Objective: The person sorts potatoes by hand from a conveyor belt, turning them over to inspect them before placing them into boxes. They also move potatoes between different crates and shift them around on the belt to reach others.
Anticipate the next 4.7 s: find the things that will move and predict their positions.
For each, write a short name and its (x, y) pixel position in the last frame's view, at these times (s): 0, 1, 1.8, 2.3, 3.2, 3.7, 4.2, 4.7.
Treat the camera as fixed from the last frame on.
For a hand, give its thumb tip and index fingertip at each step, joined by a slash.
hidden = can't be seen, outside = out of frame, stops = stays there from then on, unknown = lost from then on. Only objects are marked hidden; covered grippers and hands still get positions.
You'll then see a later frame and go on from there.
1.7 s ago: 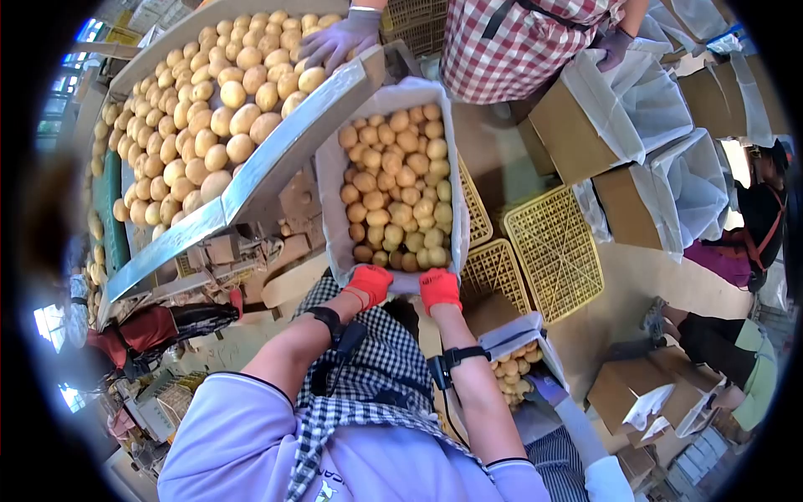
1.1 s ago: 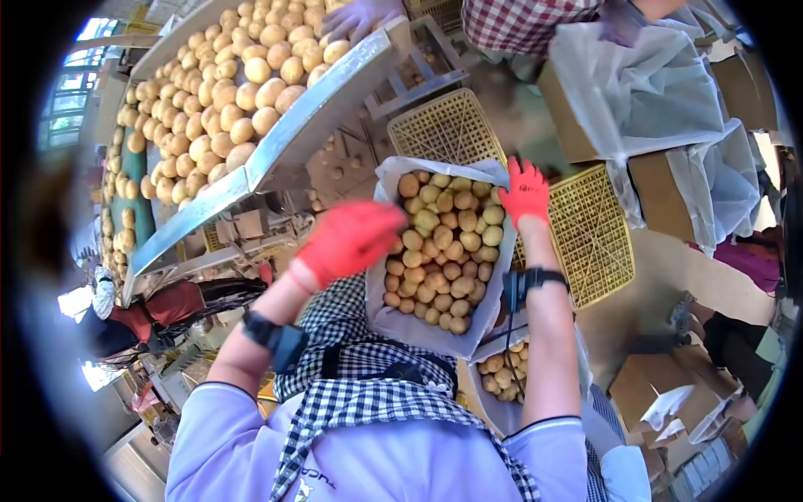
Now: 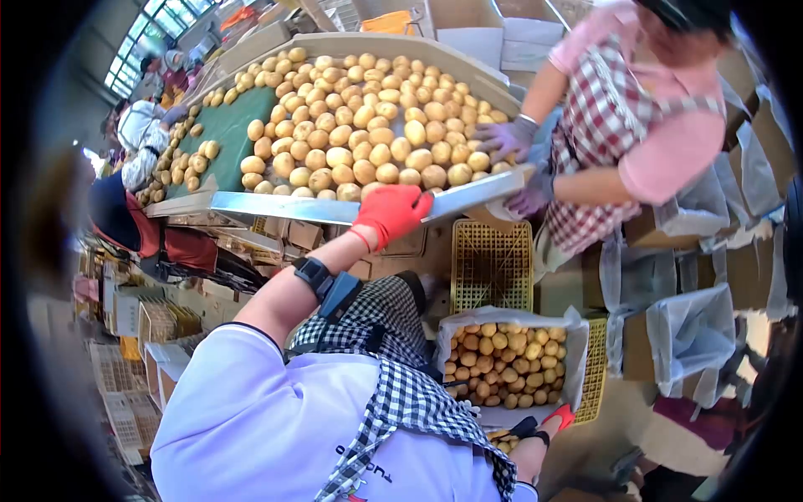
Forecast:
plastic-lined box of potatoes: (511, 365) hidden (437, 214) stops
oval yellow potato: hidden hidden (430, 96) (401, 117) (328, 94) (321, 89) (321, 87) hidden
left hand: (430, 194)/(412, 204) (293, 104)/(299, 106) (304, 108)/(308, 108) (313, 95)/(329, 100) (306, 91)/(325, 69) (313, 90)/(321, 70) (309, 83)/(338, 89) (274, 75)/(295, 78)
right hand: (570, 399)/(570, 407) (389, 137)/(408, 121) (418, 90)/(436, 94) (384, 125)/(397, 117) (322, 126)/(333, 91) (302, 118)/(320, 89) (302, 120)/(297, 88) (323, 98)/(329, 82)

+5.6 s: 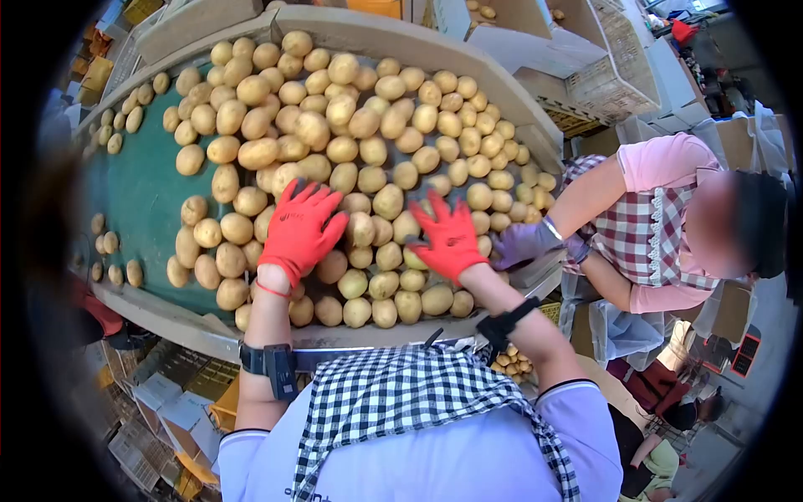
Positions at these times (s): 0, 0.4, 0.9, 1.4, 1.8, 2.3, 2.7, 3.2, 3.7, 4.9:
left hand: (342, 215)/(337, 192) (338, 220)/(334, 197) (341, 223)/(339, 199) (347, 226)/(350, 213) (365, 233)/(377, 222) (366, 239)/(368, 218) (367, 248)/(371, 222) (293, 183)/(291, 161) (260, 169)/(256, 157) (300, 199)/(297, 180)
right hand: (409, 237)/(416, 196) (445, 262)/(456, 229) (406, 264)/(398, 231) (399, 271)/(401, 221) (411, 157)/(442, 118) (467, 179)/(480, 142) (510, 8)/outside (364, 212)/(388, 149) (441, 261)/(461, 221) (388, 286)/(382, 231)

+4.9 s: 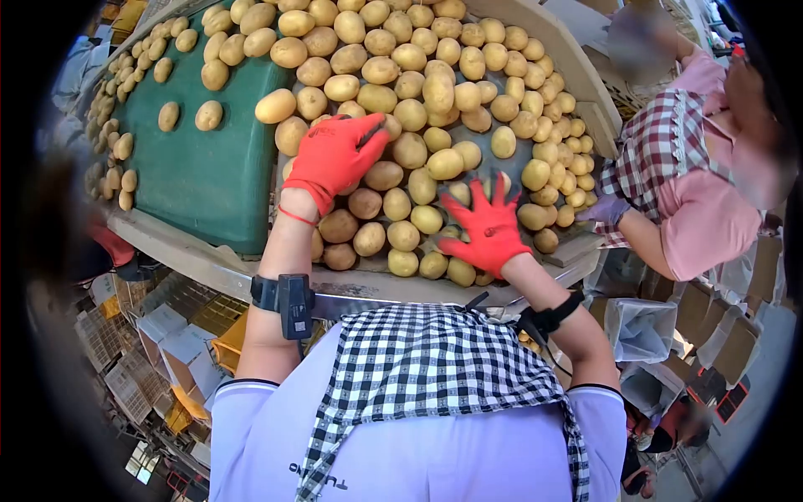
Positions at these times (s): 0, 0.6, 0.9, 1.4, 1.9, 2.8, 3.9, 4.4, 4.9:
large yellow potato: hidden hidden hidden hidden hidden hidden (364, 158) (323, 141) (341, 134)
blemished brown potato: hidden hidden hidden hidden hidden hidden (355, 121) (321, 94) (331, 95)
left hand: (383, 136)/(380, 117) (406, 170)/(405, 150) (403, 167)/(403, 148) (376, 113)/(371, 99) (368, 105)/(361, 95) (361, 88)/(371, 76) (313, 95)/(372, 80) (285, 79)/(339, 52) (296, 82)/(346, 73)
right hand: (445, 238)/(450, 184) (478, 200)/(499, 174) (481, 201)/(499, 177) (438, 189)/(457, 161) (416, 176)/(427, 137) (378, 91)/(385, 38) (367, 119)/(375, 72) (404, 34)/(446, 24) (395, 62)/(422, 43)

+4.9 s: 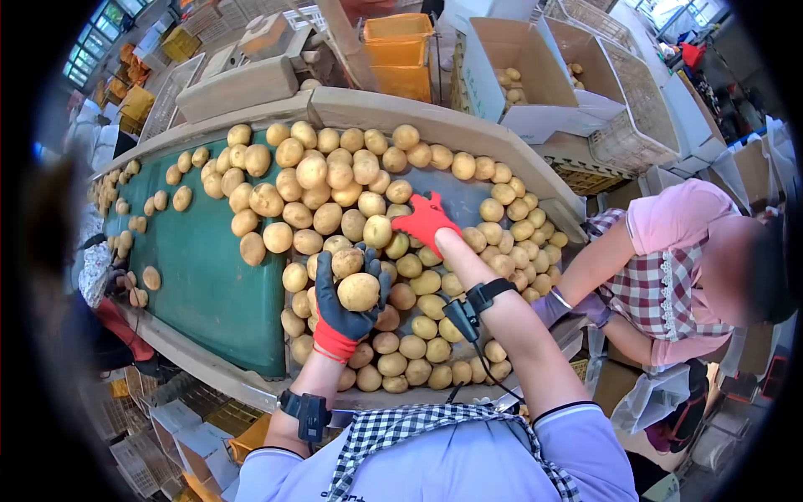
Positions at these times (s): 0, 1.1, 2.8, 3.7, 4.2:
large yellow potato: (359, 291) (382, 322) hidden hidden hidden
blemished brown potato: (348, 262) (380, 289) hidden hidden hidden
handful of potatoes: hidden (446, 283) (617, 150) hidden hidden
left hand: (321, 254)/(355, 243) (371, 291)/(391, 270) (618, 166)/(625, 152) (227, 295)/(254, 273) (258, 256)/(282, 238)
right hand: (390, 221)/(408, 195) (467, 262)/(438, 248) (628, 152)/(604, 137) (441, 326)/(441, 294) (419, 248)/(449, 213)

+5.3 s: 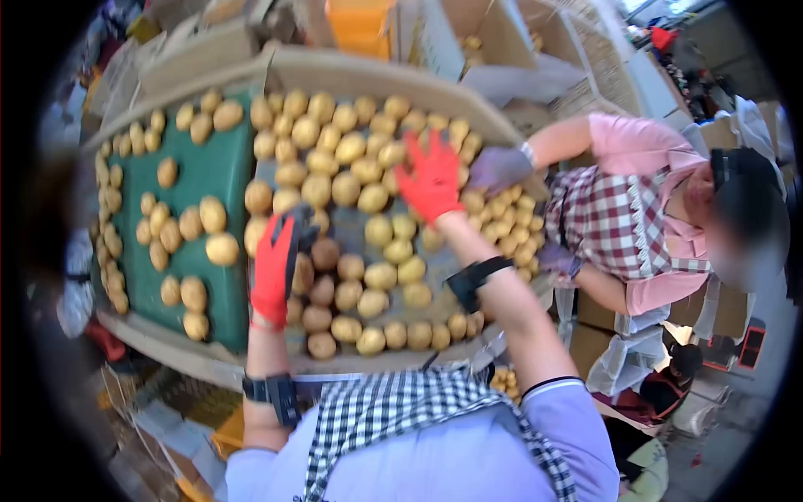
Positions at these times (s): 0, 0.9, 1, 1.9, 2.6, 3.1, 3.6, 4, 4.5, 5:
handful of yellow potatoes: hidden hidden hidden hidden hidden hidden hidden hidden (391, 224) (279, 268)
left hand: (282, 219)/(290, 207) (301, 222)/(296, 206) (292, 218)/(288, 207) (295, 227)/(292, 207) (326, 252)/(332, 222) (327, 251)/(329, 224) (248, 208)/(246, 191) (321, 265)/(328, 237) (351, 268)/(345, 233) (279, 256)/(294, 230)
right hand: (395, 170)/(407, 134) (385, 197)/(398, 156) (367, 258)/(373, 211) (391, 281)/(402, 235) (346, 286)/(344, 237) (417, 84)/(429, 35) (414, 257)/(424, 223) (348, 246)/(346, 223) (380, 242)/(392, 205) (309, 287)/(305, 234)

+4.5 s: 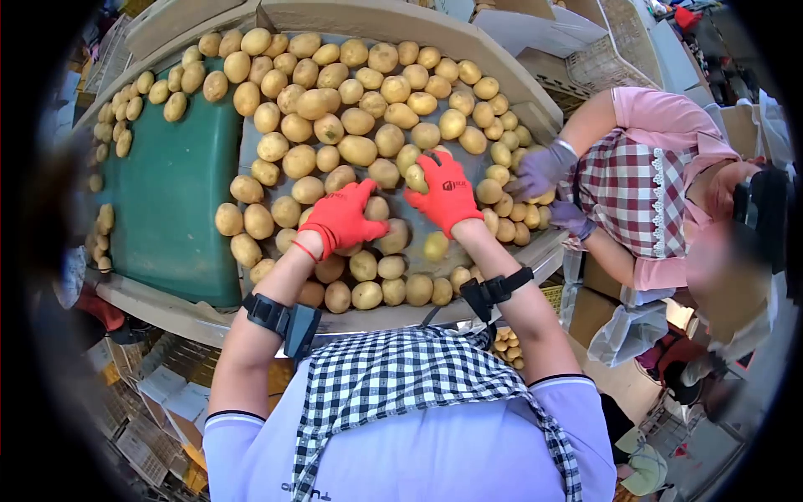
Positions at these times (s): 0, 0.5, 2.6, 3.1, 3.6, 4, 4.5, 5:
handful of yellow potatoes: (418, 176) (308, 219) (305, 182) (397, 111) hidden hidden hidden hidden
left hand: (377, 219)/(371, 184) (309, 207)/(323, 181) (299, 189)/(301, 142) (333, 203)/(318, 140) (217, 150)/(227, 129) (249, 154)/(263, 136) (302, 182)/(307, 179) (196, 166)/(213, 150)
right hand: (407, 193)/(419, 158) (339, 238)/(338, 185) (371, 161)/(374, 131) (410, 102)/(401, 74) (378, 161)/(391, 126) (393, 214)/(396, 175) (370, 248)/(372, 204) (311, 219)/(309, 197)

